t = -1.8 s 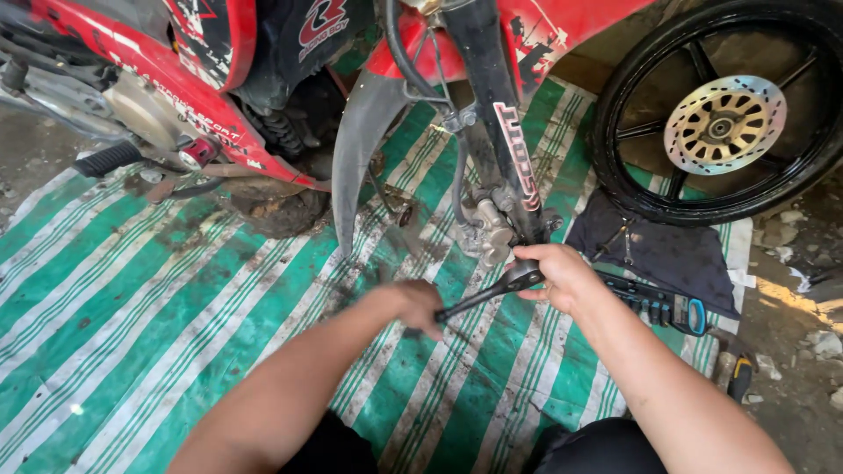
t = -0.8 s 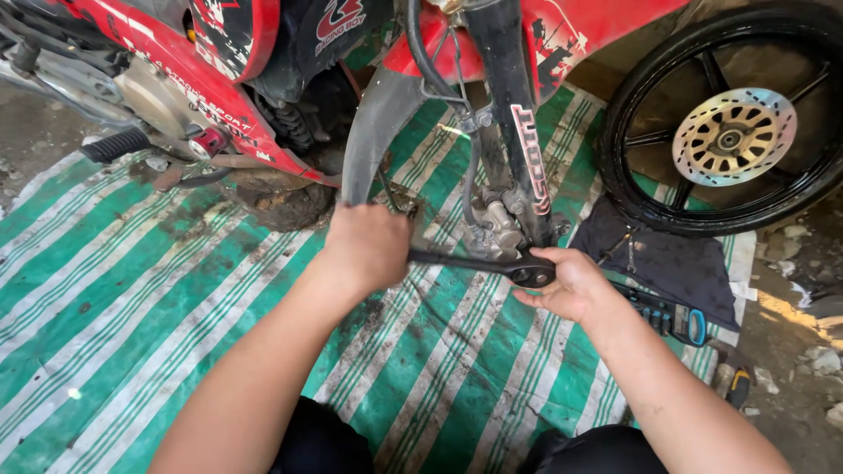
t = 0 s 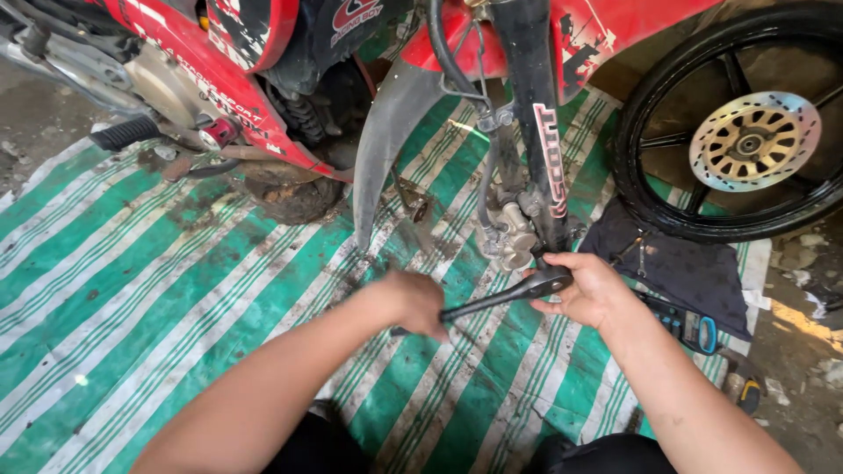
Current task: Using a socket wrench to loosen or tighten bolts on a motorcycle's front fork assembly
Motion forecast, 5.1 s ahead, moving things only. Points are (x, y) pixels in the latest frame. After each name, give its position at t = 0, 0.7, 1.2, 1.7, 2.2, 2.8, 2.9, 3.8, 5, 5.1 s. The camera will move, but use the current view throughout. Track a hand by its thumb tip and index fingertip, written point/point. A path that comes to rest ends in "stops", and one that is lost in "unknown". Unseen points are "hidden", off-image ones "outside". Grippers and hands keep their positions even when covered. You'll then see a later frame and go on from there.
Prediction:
black ratchet socket wrench: (493, 300) (524, 307) (488, 280) (512, 307) (495, 300) (512, 303) (527, 303) (512, 279) (532, 277) (524, 277)
left hand: (441, 349)/(416, 324) (507, 355)/(484, 341) (431, 297)/(409, 276) (481, 354)/(465, 339) (453, 355)/(432, 327) (485, 354)/(463, 335) (515, 350)/(492, 338) (484, 328)/(458, 323) (520, 324)/(503, 316) (502, 322)/(485, 312)
right hand: (547, 254)/(543, 262) (542, 253)/(533, 265) (550, 259)/(544, 260) (536, 257)/(538, 263) (546, 254)/(539, 259) (537, 250)/(541, 257) (543, 246)/(536, 258) (576, 191)/(546, 217) (547, 235)/(560, 210) (556, 236)/(559, 214)

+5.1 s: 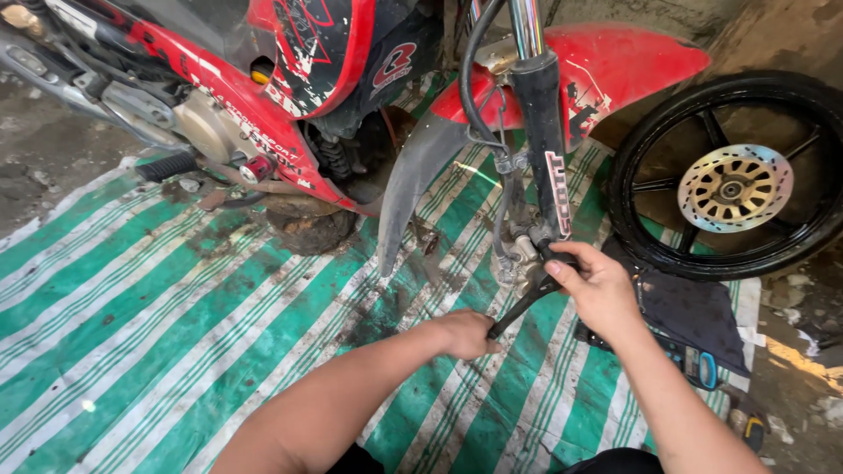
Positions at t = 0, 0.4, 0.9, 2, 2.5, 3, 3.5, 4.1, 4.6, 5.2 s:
black ratchet socket wrench: (522, 305) (484, 263) (535, 309) (531, 304) (521, 301) (501, 296) (528, 307) (486, 279) (525, 307) (482, 280)
left hand: (500, 349)/(483, 340) (435, 277)/(423, 257) (527, 355)/(511, 344) (518, 350)/(503, 343) (493, 344)/(476, 332) (443, 339)/(434, 318) (514, 355)/(492, 346) (408, 272)/(404, 279) (510, 358)/(484, 351) (407, 289)/(396, 285)
right hand: (552, 268)/(554, 248) (562, 254)/(556, 246) (560, 252)/(556, 244) (553, 246)/(540, 244) (559, 244)/(555, 255) (549, 244)/(549, 258) (550, 247)/(540, 262) stops

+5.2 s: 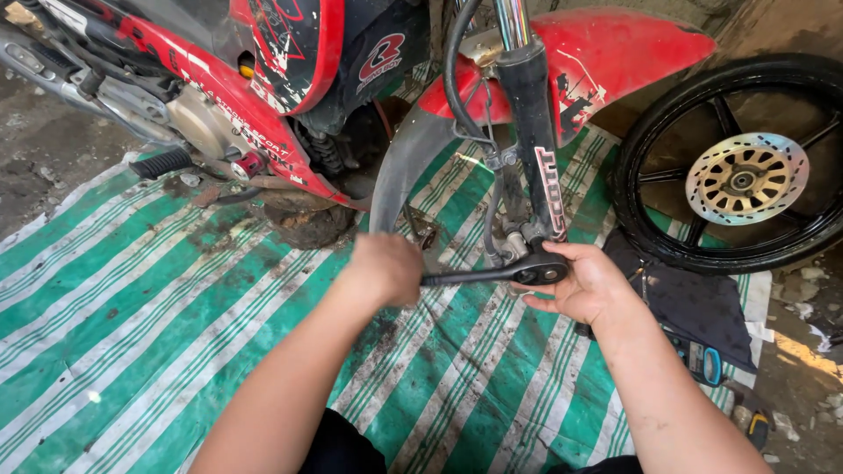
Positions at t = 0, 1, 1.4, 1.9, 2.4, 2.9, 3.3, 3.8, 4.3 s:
black ratchet socket wrench: (483, 275) (480, 261) (525, 301) (489, 290) (505, 303) (531, 303) stops
silver brake caliper: (508, 250) (508, 250) (508, 250) (508, 250) (508, 250) (508, 250) (508, 250) (481, 236) (468, 272)
left hand: (407, 285)/(396, 281) (402, 267)/(400, 245) (503, 365)/(480, 350) (436, 345)/(413, 318) (462, 358)/(443, 341) (520, 354)/(503, 339) (502, 297)/(466, 248) (499, 265)/(475, 214) (468, 290)/(460, 243)

